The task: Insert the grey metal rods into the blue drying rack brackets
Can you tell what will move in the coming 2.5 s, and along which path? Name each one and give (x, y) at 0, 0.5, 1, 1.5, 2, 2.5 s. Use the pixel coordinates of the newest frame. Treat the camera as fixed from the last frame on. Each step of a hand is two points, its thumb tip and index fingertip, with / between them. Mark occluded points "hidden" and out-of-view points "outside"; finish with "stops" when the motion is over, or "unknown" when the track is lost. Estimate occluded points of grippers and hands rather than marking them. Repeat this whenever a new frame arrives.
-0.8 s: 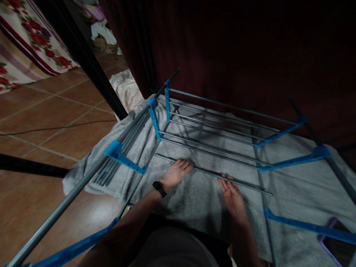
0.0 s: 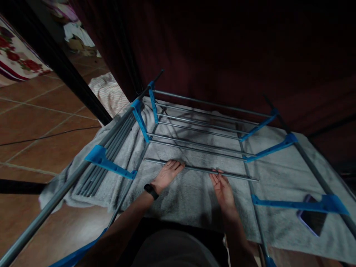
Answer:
grey metal rod: (199, 168) (195, 166) (197, 163) (202, 157) (280, 152) (194, 151)
left hand: (177, 170)/(185, 167) (174, 169)/(183, 164) (177, 166)/(182, 162) (180, 161)/(183, 157) (182, 162)/(187, 155) (178, 156)/(177, 153)
right hand: (219, 175)/(220, 173) (220, 172)/(220, 172) (218, 168)/(217, 167) (218, 158)/(215, 155) (273, 150)/(271, 142) (200, 157)/(195, 151)

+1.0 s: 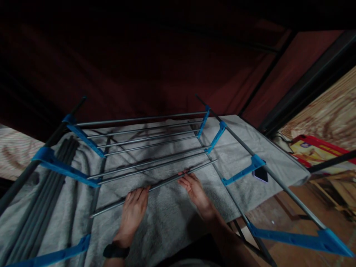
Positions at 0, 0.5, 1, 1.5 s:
grey metal rod: (166, 181) (166, 174) (210, 146) (154, 172)
left hand: (146, 196)/(150, 188) (145, 190)/(147, 183) (147, 190)/(149, 179) (140, 186)/(138, 183)
right hand: (186, 175)/(186, 173) (178, 168)/(176, 166) (204, 147)/(202, 140) (162, 175)/(156, 171)

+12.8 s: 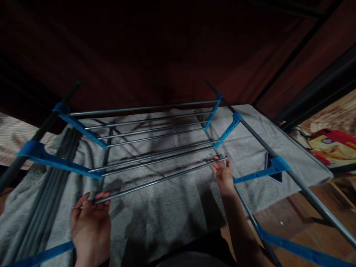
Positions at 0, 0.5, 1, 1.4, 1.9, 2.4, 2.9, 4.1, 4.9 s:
grey metal rod: (169, 177) (164, 179) (161, 181) (152, 182) (141, 186) (139, 185) (129, 188) (123, 187) (116, 189)
left hand: (93, 195)/(90, 195) (71, 201)/(78, 194) (53, 206)/(64, 197) (6, 219)/(12, 208) outside outside outside (113, 191)/(104, 181) (135, 185)/(131, 178)
right hand: (218, 160)/(224, 158) (218, 163)/(223, 159) (218, 165)/(223, 162) (217, 166)/(220, 164) (213, 167)/(215, 165) (212, 167)/(214, 164) (210, 167)/(212, 163) (208, 167)/(210, 167) (202, 169)/(203, 166)

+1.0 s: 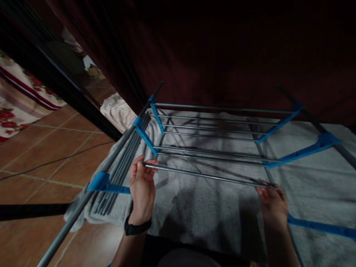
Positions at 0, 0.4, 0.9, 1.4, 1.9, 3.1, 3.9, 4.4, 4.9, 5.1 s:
grey metal rod: (202, 175) (196, 173) (189, 172) (189, 170) (182, 169) (174, 167) (169, 166) (169, 166) (168, 161) (169, 159)
left hand: (141, 160)/(144, 157) (131, 158)/(131, 152) (119, 158)/(113, 150) (127, 158)/(108, 146) (130, 159)/(117, 143) (178, 166)/(172, 157) (190, 170)/(186, 162) (194, 171)/(189, 162) (186, 165)/(187, 160) (189, 166)/(187, 158)
right hand: (267, 187)/(275, 186) (265, 187)/(270, 187) (259, 186)/(262, 186) (258, 185)/(261, 183) (256, 185)/(259, 182) (254, 183)/(255, 185) (246, 183)/(246, 180) (241, 183)/(240, 179) (233, 187)/(230, 185) (228, 191)/(226, 189)

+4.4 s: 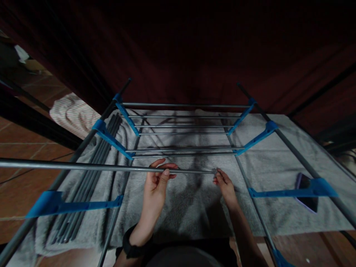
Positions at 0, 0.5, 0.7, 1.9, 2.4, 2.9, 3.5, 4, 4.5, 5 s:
grey metal rod: (145, 169) (143, 165) (144, 162) (148, 139) (181, 140) (193, 161) (195, 168) (192, 174) (190, 176) (189, 176)
left hand: (168, 170)/(164, 162) (160, 166)/(161, 160) (163, 166)/(161, 158) (164, 162)/(164, 154) (178, 166)/(180, 159) (185, 173)/(188, 165) (187, 177)/(190, 168) (184, 180)/(189, 171) (182, 182)/(187, 174) (179, 181)/(184, 175)
right hand: (217, 173)/(216, 170) (210, 178)/(209, 177) (206, 182)/(205, 181) (194, 195)/(195, 200) (195, 193)/(193, 194) (196, 191)/(193, 191) (235, 163)/(230, 160) (257, 161)/(255, 157) (259, 160)/(257, 159) (253, 161)/(253, 162)

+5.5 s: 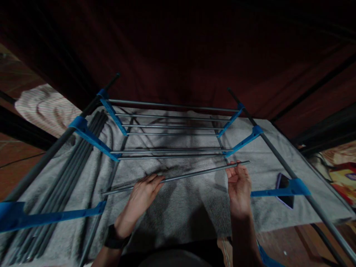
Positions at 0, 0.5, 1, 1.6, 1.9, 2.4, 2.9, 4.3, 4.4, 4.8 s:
grey metal rod: (179, 177) (181, 178) (185, 178) (185, 175) (186, 174) (188, 174) (185, 174) (185, 173) stops
left hand: (161, 183)/(166, 179) (156, 184)/(160, 181) (149, 187)/(153, 182) (138, 184)/(141, 180) (135, 182)/(139, 176) (130, 183)/(139, 174) (132, 181)/(139, 173) (126, 180)/(130, 176) (126, 180)/(129, 176) (127, 179)/(126, 172)
right hand: (238, 165)/(239, 166) (239, 166)/(239, 169) (240, 167)/(241, 170) (243, 168)/(244, 169) (244, 169)/(245, 169) (245, 170)/(245, 172) (242, 171)/(243, 172) (239, 168)/(241, 172) (239, 168)/(242, 172) (244, 168)/(244, 167)

